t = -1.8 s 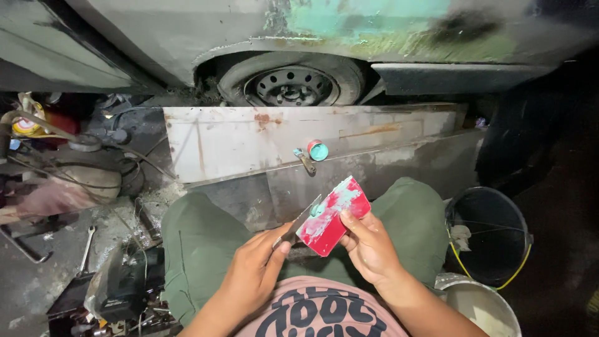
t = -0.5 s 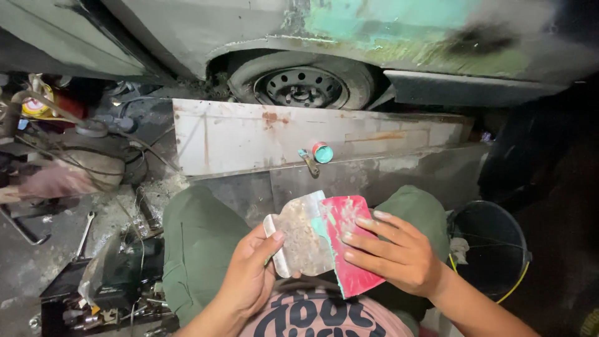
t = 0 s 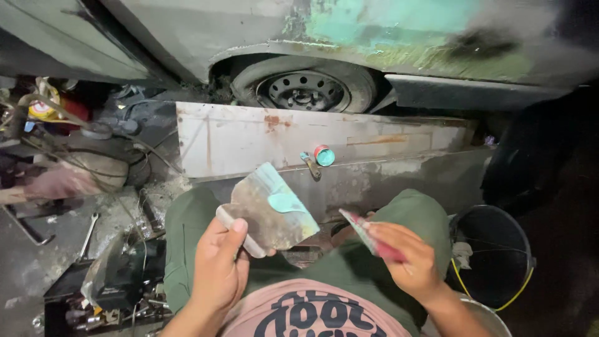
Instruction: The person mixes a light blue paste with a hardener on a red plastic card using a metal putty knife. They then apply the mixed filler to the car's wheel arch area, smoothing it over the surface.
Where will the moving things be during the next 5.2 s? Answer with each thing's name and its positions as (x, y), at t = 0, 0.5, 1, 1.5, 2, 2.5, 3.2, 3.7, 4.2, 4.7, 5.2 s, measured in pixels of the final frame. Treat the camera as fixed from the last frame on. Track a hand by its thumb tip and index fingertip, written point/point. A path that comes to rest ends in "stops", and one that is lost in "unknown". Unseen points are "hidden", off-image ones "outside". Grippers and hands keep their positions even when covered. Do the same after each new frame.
red plastic spreader card: (370, 237) (348, 210) (356, 214) (343, 229) (370, 220) (346, 185) (368, 158) (328, 87) (319, 57) outside (317, 40)
metal putty knife: (269, 211) (319, 219) (302, 215) (297, 235) (279, 191) (304, 193) (274, 169) (256, 105) (242, 130) (247, 138) (242, 140)
left hand: (240, 222)/(250, 207) (284, 249)/(316, 223) (273, 236)/(293, 217) (283, 229)/(296, 220) (254, 208)/(260, 228) (289, 225)/(317, 200) (256, 173)/(256, 164) (241, 118)/(241, 108) (228, 138)/(227, 136) (234, 148)/(233, 143) (227, 150)/(228, 147)
right hand: (381, 245)/(373, 233) (348, 212)/(341, 212) (372, 215)/(360, 213) (361, 248)/(336, 236) (379, 230)/(378, 229) (344, 189)/(339, 185) (380, 164)/(374, 154) (327, 94)/(331, 95) (320, 52)/(318, 55) outside (321, 34)/(314, 35)

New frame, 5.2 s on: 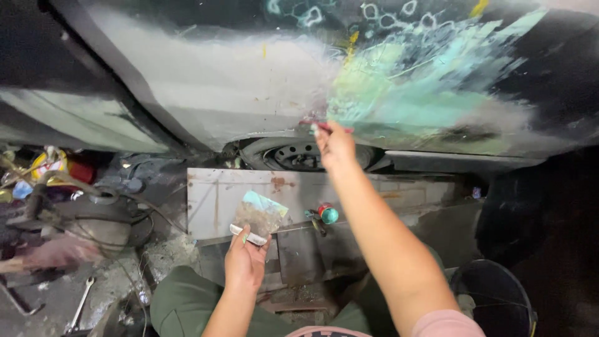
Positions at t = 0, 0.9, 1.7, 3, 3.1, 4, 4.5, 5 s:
red plastic spreader card: (326, 126) (324, 132) (332, 154) (324, 126) (322, 128) (343, 148) (350, 151) (332, 161)
metal putty knife: (259, 217) (254, 228) (254, 226) (265, 182) (259, 171) (297, 146) (306, 119) (276, 161)
left hand: (247, 229)/(246, 224) (243, 239)/(239, 234) (242, 236)/(240, 233) (256, 191)/(254, 187) (253, 184)/(249, 179) (295, 149)/(294, 151) (296, 115)/(294, 119) (275, 170)/(270, 170)
right hand: (329, 122)/(324, 123) (329, 129)/(329, 132) (331, 158)/(328, 158) (320, 130)/(310, 120) (320, 135)/(309, 123) (348, 146)/(349, 148) (356, 149)/(357, 152) (338, 161)/(338, 163)

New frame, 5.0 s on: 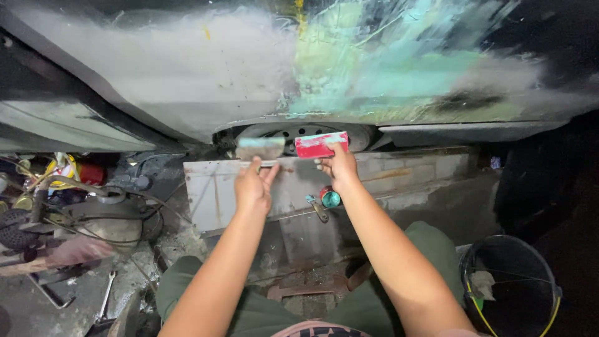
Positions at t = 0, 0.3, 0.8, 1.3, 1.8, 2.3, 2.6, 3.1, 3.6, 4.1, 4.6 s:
red plastic spreader card: (322, 144) (315, 127) (332, 76) (342, 112) (314, 121) (338, 148) (330, 127) (351, 95) (412, 99) (351, 141) (333, 141)
metal putty knife: (259, 150) (272, 131) (262, 85) (255, 152) (245, 190) (271, 166) (283, 132) (290, 101) (244, 138) (273, 131) (286, 140)
left hand: (257, 160)/(255, 160) (272, 134)/(273, 136) (258, 89)/(259, 91) (248, 166)/(250, 166) (240, 205)/(236, 203) (271, 173)/(271, 173) (284, 134)/(281, 135) (290, 102)/(289, 105) (254, 155)/(250, 150) (276, 138)/(272, 136) (288, 147)/(282, 145)
right hand: (327, 144)/(330, 145) (320, 123)/(322, 123) (343, 74)/(345, 72) (338, 114)/(332, 103) (304, 130)/(296, 120) (343, 145)/(349, 142) (335, 123)/(335, 129) (355, 90)/(354, 101) (415, 104)/(413, 88) (355, 153)/(356, 150) (340, 136)/(343, 140)

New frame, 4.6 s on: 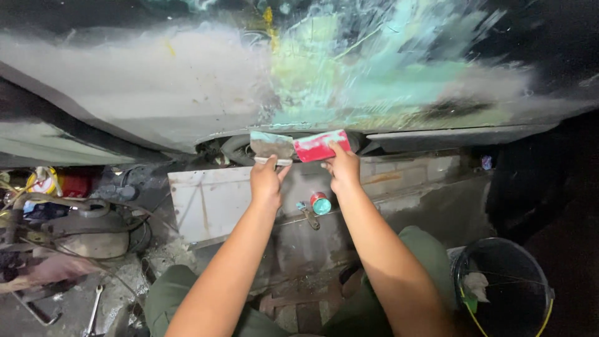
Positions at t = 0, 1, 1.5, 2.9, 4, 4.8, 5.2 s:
red plastic spreader card: (322, 146) (388, 69) (327, 113) (322, 97) (348, 113) (349, 247) (340, 306)
metal putty knife: (272, 148) (204, 105) (266, 128) (260, 112) (280, 117) (285, 276) (289, 285)
left hand: (275, 155)/(269, 152) (214, 137)/(218, 129) (264, 148)/(268, 128) (259, 104)/(263, 111) (276, 120)/(275, 124) (267, 291)/(274, 263) (277, 301)/(282, 271)
right hand: (329, 141)/(333, 145) (394, 80)/(427, 49) (316, 124)/(304, 110) (341, 87)/(344, 94) (364, 106)/(367, 107) (359, 258)/(363, 244) (348, 316)/(331, 307)

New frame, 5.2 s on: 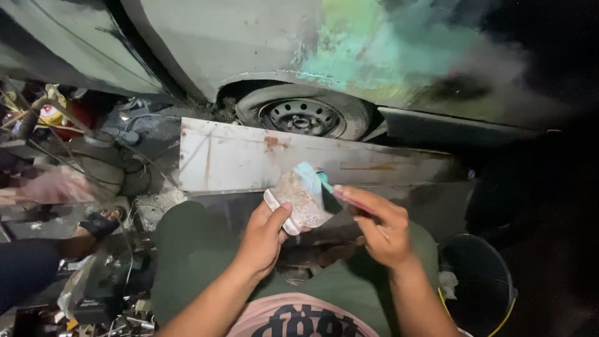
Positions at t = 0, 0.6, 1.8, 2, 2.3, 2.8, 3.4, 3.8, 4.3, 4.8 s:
red plastic spreader card: (351, 198) (348, 193) (338, 188) (338, 183) (365, 168) (351, 194) (355, 209) (337, 188) (362, 143) (340, 193)
metal putty knife: (299, 198) (290, 184) (309, 177) (309, 187) (298, 203) (300, 200) (293, 177) (313, 180) (297, 182) (294, 194)
left hand: (288, 205)/(293, 188) (276, 200)/(283, 193) (295, 190)/(299, 176) (294, 206)/(310, 190) (288, 214)/(293, 213) (289, 203)/(293, 195) (278, 195)/(286, 182) (304, 193)/(314, 184) (287, 188)/(289, 193) (286, 194)/(296, 181)
right hand: (355, 209)/(343, 196) (355, 202)/(353, 193) (350, 189)/(351, 178) (350, 184)/(351, 174) (375, 172)/(378, 157) (361, 209)/(346, 200) (365, 214)/(369, 202) (347, 187)/(353, 177) (366, 152)/(374, 139) (354, 207)/(334, 198)

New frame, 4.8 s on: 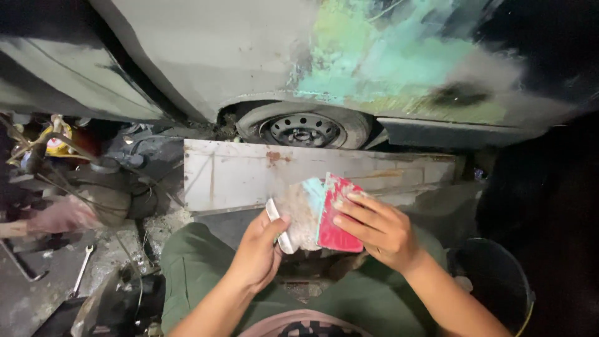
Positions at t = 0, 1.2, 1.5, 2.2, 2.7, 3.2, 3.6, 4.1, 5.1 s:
red plastic spreader card: (343, 213) (346, 197) (368, 191) (368, 252) (355, 225) (343, 221) (342, 218) (342, 216) (349, 250)
metal putty knife: (297, 215) (303, 217) (300, 228) (277, 206) (301, 214) (301, 219) (305, 223) (303, 237) (302, 252)
left hand: (289, 217)/(298, 201) (294, 231)/(307, 212) (286, 229)/(294, 222) (256, 218)/(268, 198) (286, 232)/(291, 223) (289, 233)/(291, 222) (295, 242)/(304, 228) (298, 250)/(307, 232) (294, 256)/(301, 244)
right hand: (357, 227)/(337, 219) (359, 198)/(358, 193) (377, 206)/(380, 197) (388, 258)/(364, 252) (371, 229)/(368, 219) (356, 224)/(352, 216) (354, 220)/(350, 211) (354, 216)/(349, 210) (367, 263)/(343, 258)

